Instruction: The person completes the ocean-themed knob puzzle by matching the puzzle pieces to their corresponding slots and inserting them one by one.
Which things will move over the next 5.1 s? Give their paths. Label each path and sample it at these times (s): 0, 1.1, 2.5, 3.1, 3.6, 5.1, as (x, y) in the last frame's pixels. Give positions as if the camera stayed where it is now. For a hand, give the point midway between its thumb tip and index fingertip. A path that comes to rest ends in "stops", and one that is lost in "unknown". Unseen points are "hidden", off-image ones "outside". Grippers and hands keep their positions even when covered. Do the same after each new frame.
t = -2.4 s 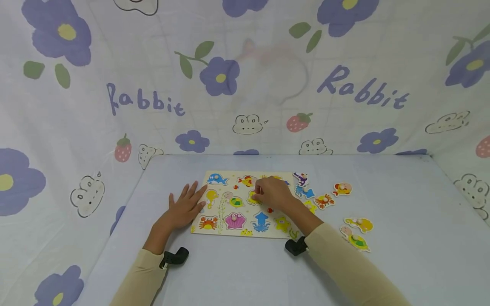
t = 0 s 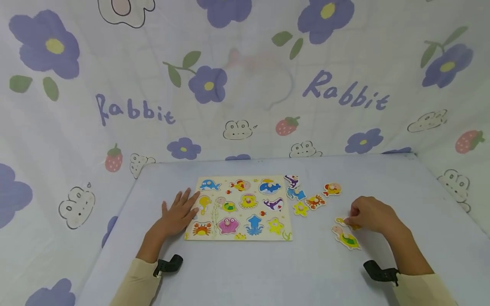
yellow jellyfish puzzle piece: (347, 222) (346, 214) (300, 211) (258, 205) (227, 205) (203, 208)
right hand: (344, 217) (339, 210) (300, 206) (261, 200) (232, 200) (208, 200)

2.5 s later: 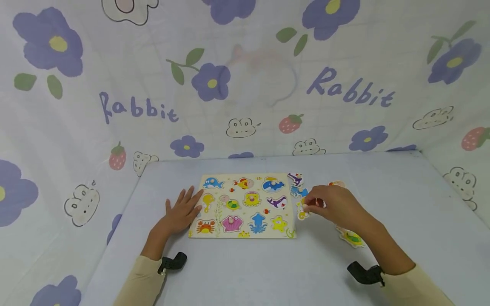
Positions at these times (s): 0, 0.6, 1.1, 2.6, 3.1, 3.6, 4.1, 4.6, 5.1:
yellow jellyfish puzzle piece: (304, 209) (262, 203) (231, 203) (206, 206) (206, 206) (207, 201) stops
right hand: (304, 204) (264, 198) (235, 198) (212, 198) (210, 197) (222, 193) (252, 194) (289, 202) (327, 215)

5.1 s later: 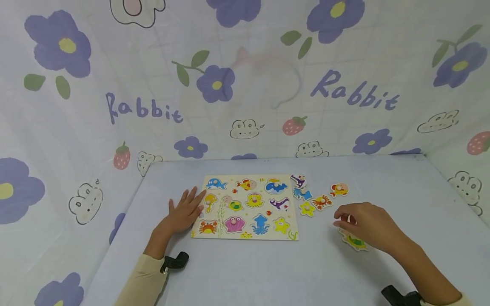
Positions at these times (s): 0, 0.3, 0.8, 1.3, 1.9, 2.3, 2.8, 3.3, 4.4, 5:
green turtle puzzle piece: (354, 241) (354, 241) (353, 239) (352, 239) (352, 239) (352, 237) (346, 235) (325, 226) (266, 212) (248, 208)
right hand: (330, 217) (342, 228) (347, 236) (346, 232) (345, 232) (346, 231) (340, 227) (321, 220) (266, 207) (250, 203)

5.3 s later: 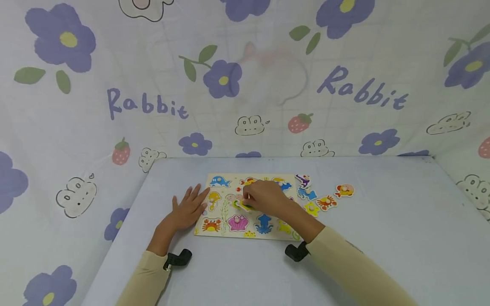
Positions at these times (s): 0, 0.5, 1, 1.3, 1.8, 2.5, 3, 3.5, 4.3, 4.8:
green turtle puzzle piece: (244, 204) (237, 202) stops
right hand: (248, 199) (242, 198) (241, 198) (240, 198) (241, 198) (266, 200) (292, 198) (307, 195) (323, 200) (325, 201)

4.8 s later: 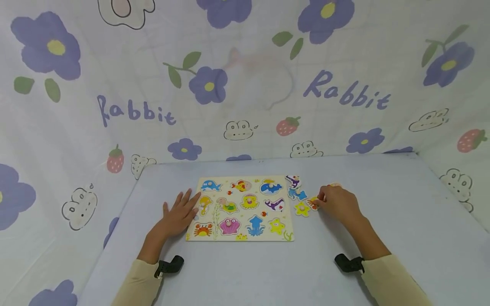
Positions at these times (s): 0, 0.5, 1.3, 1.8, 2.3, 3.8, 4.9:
red-orange crab puzzle piece: (315, 202) (316, 202) (317, 201) (318, 200) (319, 201) (213, 226) (202, 228)
right hand: (315, 199) (316, 197) (316, 198) (318, 197) (318, 197) (219, 219) (209, 220)

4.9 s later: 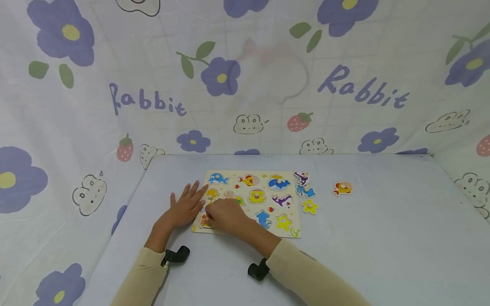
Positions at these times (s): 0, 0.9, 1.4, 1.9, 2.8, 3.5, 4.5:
right hand: (216, 214) (218, 216) (243, 204) (269, 191) (300, 184) (304, 188) (313, 188)

